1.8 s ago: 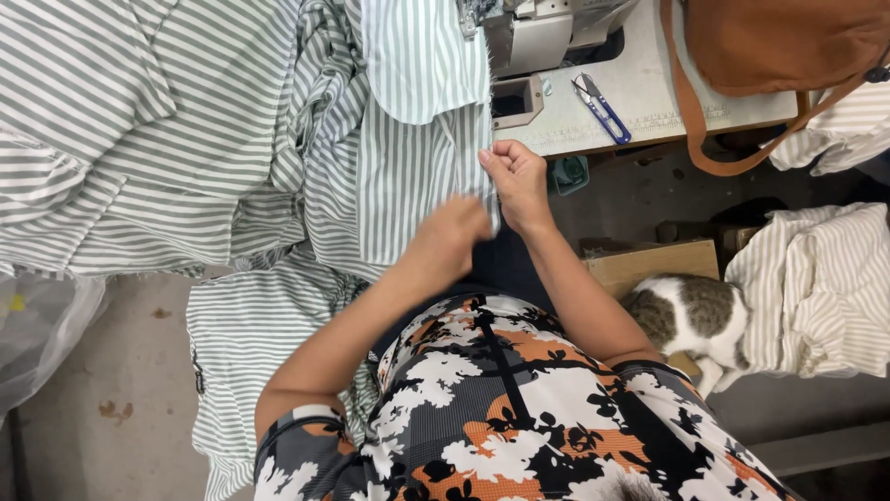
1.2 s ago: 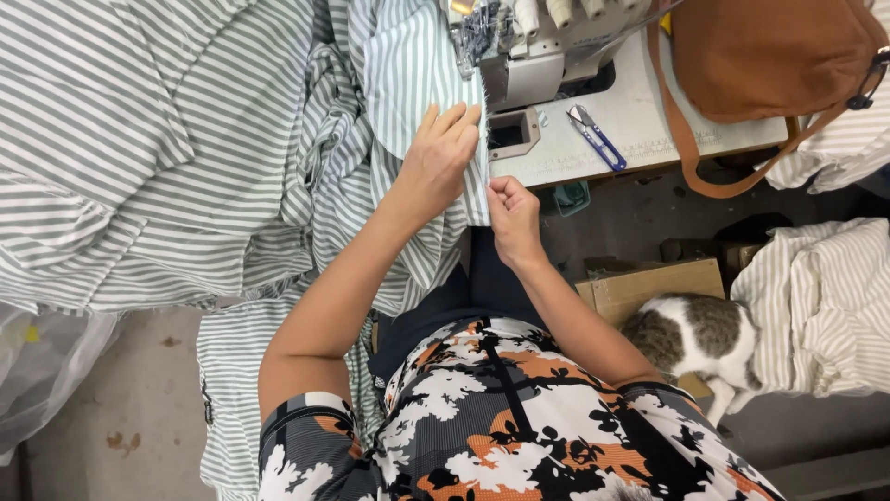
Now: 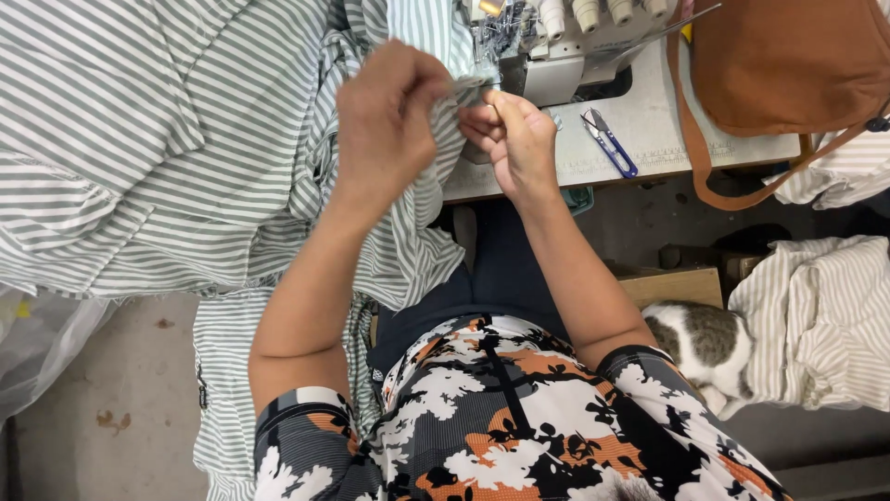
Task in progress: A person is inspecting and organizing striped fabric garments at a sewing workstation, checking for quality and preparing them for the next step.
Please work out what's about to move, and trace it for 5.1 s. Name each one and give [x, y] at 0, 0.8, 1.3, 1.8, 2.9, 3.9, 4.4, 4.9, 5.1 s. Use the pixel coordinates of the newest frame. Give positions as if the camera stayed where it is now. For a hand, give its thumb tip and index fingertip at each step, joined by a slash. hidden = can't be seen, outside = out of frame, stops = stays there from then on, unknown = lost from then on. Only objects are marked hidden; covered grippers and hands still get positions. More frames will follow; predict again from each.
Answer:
grey-green and white striped garment: [396, 188] [381, 162] [401, 161] [405, 152] [397, 154] [386, 129] [365, 145] [353, 145] [398, 147]
blue-handled thread snips: [609, 143] [609, 143] [609, 143] [609, 143] [609, 143] [603, 140] [504, 122] [467, 70] [577, 132]
left hand: [430, 79]/[438, 90] outside [485, 212]/[492, 229] [493, 209]/[492, 227] [499, 120]/[494, 139] [459, 77]/[470, 59] [417, 39]/[423, 52] [390, 62]/[402, 60] [440, 233]/[450, 234]
right hand: [493, 94]/[484, 103] [531, 96]/[497, 101] [493, 111]/[490, 102] [500, 122]/[500, 123] [507, 119]/[495, 115] [615, 155]/[613, 155] [506, 133]/[509, 109] [480, 82]/[481, 72] [577, 139]/[590, 119]

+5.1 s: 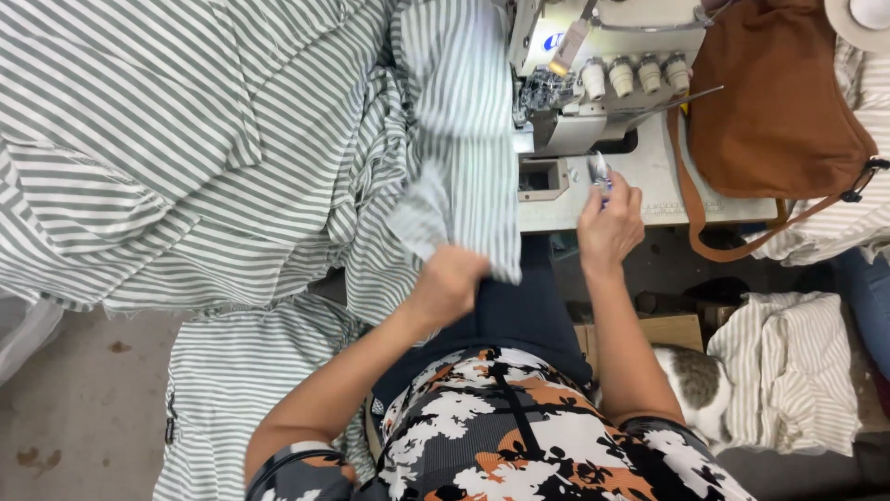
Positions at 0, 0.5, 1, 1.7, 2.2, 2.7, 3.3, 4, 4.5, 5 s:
grey-green and white striped garment: [431, 181] [432, 192] [546, 262] [499, 277] [480, 286] [471, 288] [473, 288] [467, 286] [463, 276] [472, 263]
blue-handled thread snips: [602, 181] [616, 195] stops
left hand: [465, 265]/[474, 266] [505, 208]/[504, 212] unknown
right hand: [595, 187]/[609, 170] [464, 280]/[474, 292] [862, 331]/[845, 319] [713, 281]/[705, 274] [522, 298]/[545, 258] [504, 242]/[504, 244] [510, 244]/[509, 247] [516, 229]/[519, 236] [549, 280]/[550, 261] [621, 276]/[618, 269]

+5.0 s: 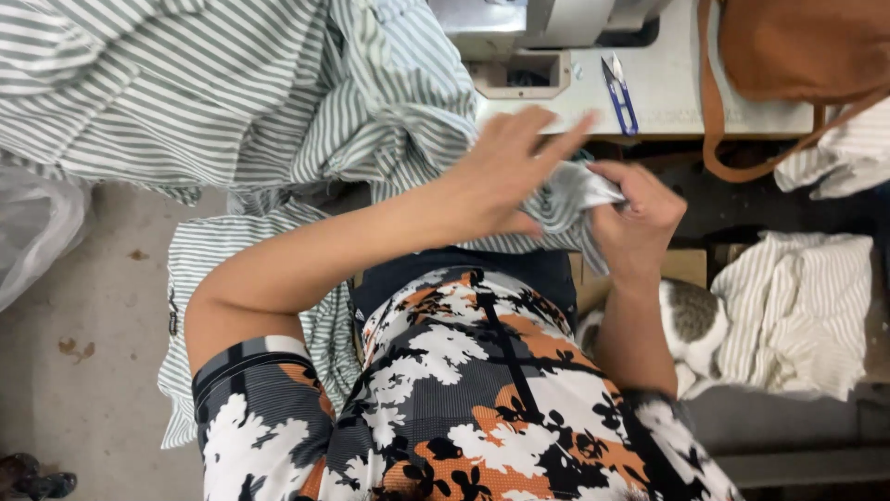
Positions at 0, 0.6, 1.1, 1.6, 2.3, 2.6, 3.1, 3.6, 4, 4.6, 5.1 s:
grey-green and white striped garment: [445, 153] [479, 116] [359, 237] [401, 250] [398, 249] [401, 255] [395, 249] [393, 243] [399, 243] [406, 238] [397, 234]
left hand: [532, 205]/[581, 100] [369, 204]/[339, 174] [166, 299]/[135, 300] [326, 231]/[318, 221] [439, 216]/[441, 222] [415, 217]/[430, 220] [440, 202]/[440, 201] [445, 219]/[449, 213] [444, 232]/[452, 217] [455, 186]/[452, 186] [413, 128]/[405, 129]
right hand: [605, 172]/[603, 165] [564, 150]/[594, 117] [622, 144]/[652, 140] [498, 194]/[495, 178] [471, 150]/[475, 147] [463, 174]/[465, 161] [458, 135]/[451, 128] [445, 141]/[445, 127] [447, 137]/[451, 116] [455, 125]/[461, 107] [411, 121]/[415, 117]

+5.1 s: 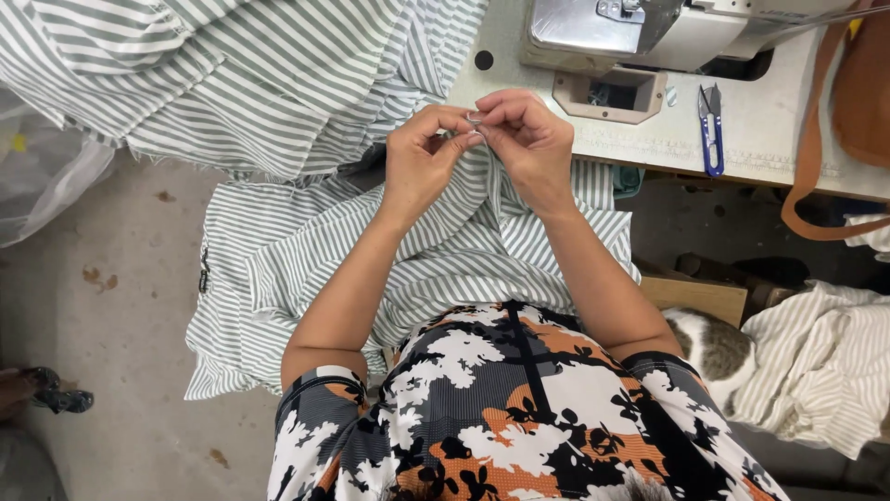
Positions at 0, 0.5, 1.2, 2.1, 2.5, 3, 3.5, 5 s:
grey-green and white striped garment: [445, 244] [450, 247] [460, 257] [464, 256] [468, 248] [462, 248] [470, 243] [487, 185]
left hand: [479, 133]/[471, 133] [477, 138]/[475, 129] [499, 160]/[499, 160] [507, 161]/[504, 157] [472, 111]/[451, 105] [432, 104]/[405, 98] [386, 103]/[353, 147] [626, 54]/[630, 10]
right hand: [480, 127]/[486, 124] [482, 143]/[485, 144] [504, 156]/[504, 155] [508, 145]/[510, 144] [502, 145]/[509, 140] [482, 153]/[491, 146] [482, 163]/[496, 171] [585, 116]/[580, 134]

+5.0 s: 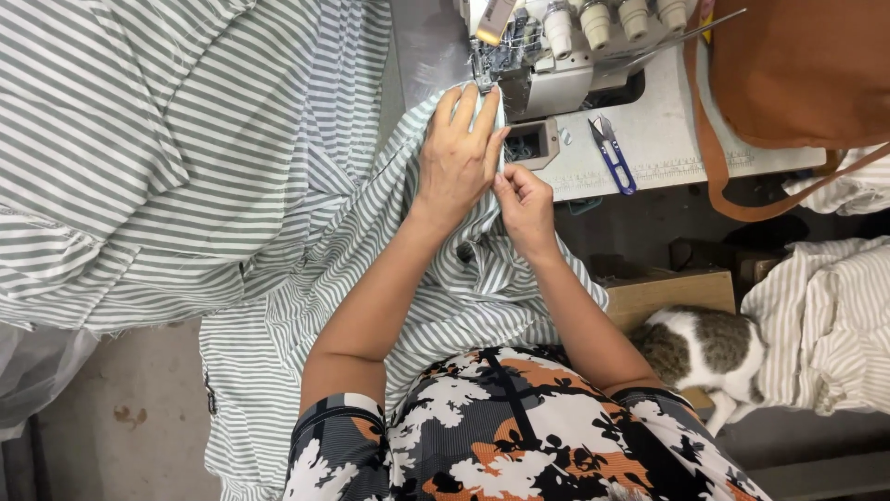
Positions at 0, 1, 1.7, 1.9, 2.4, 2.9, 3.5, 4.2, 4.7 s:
grey-green and white striped garment: [424, 264] [440, 240] [414, 231] [410, 223] [424, 235] [425, 252] [423, 251] [422, 223] [426, 239]
right hand: [496, 176]/[497, 193] [496, 152]/[510, 137] [487, 203]/[493, 203] [514, 234]/[526, 240] [509, 208]/[508, 202] [467, 277]/[477, 275] [473, 207]/[472, 204] [479, 168]/[489, 154] [489, 208]/[482, 200]

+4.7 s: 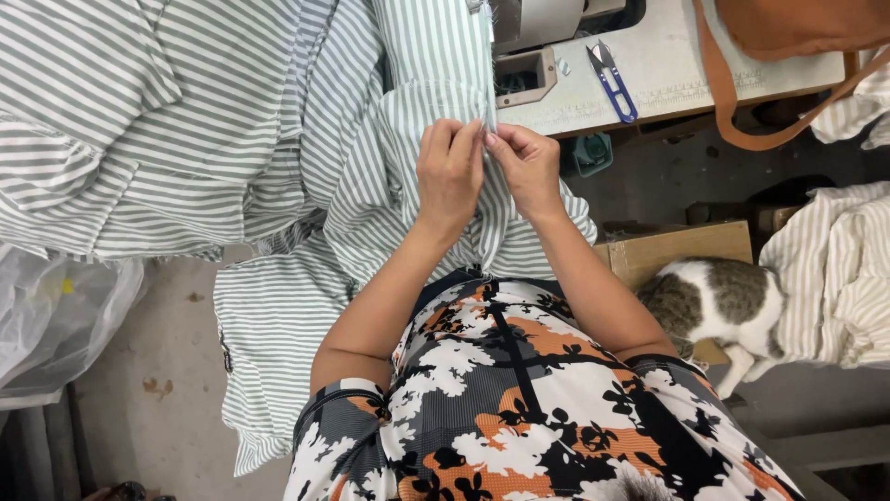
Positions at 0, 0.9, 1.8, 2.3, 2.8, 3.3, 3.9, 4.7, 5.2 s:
grey-green and white striped garment: [424, 167] [427, 160] [420, 115] [417, 115] [415, 127] [407, 133] [421, 134] [421, 141] [430, 138]
left hand: [477, 130]/[478, 125] [449, 53]/[456, 25] [480, 57]/[484, 24] [481, 45]/[484, 7] [464, 51]/[450, 4] [278, 104]/[282, 84] [355, 68]/[345, 43] [400, 86]/[393, 61] [430, 60]/[432, 40]
right hand: [487, 134]/[479, 126] [495, 126]/[495, 143] [488, 62]/[478, 70] [488, 50]/[477, 57] [482, 48]/[482, 65] [473, 237]/[465, 235] [486, 114]/[487, 116] [483, 53]/[482, 58] [496, 55]/[496, 68]

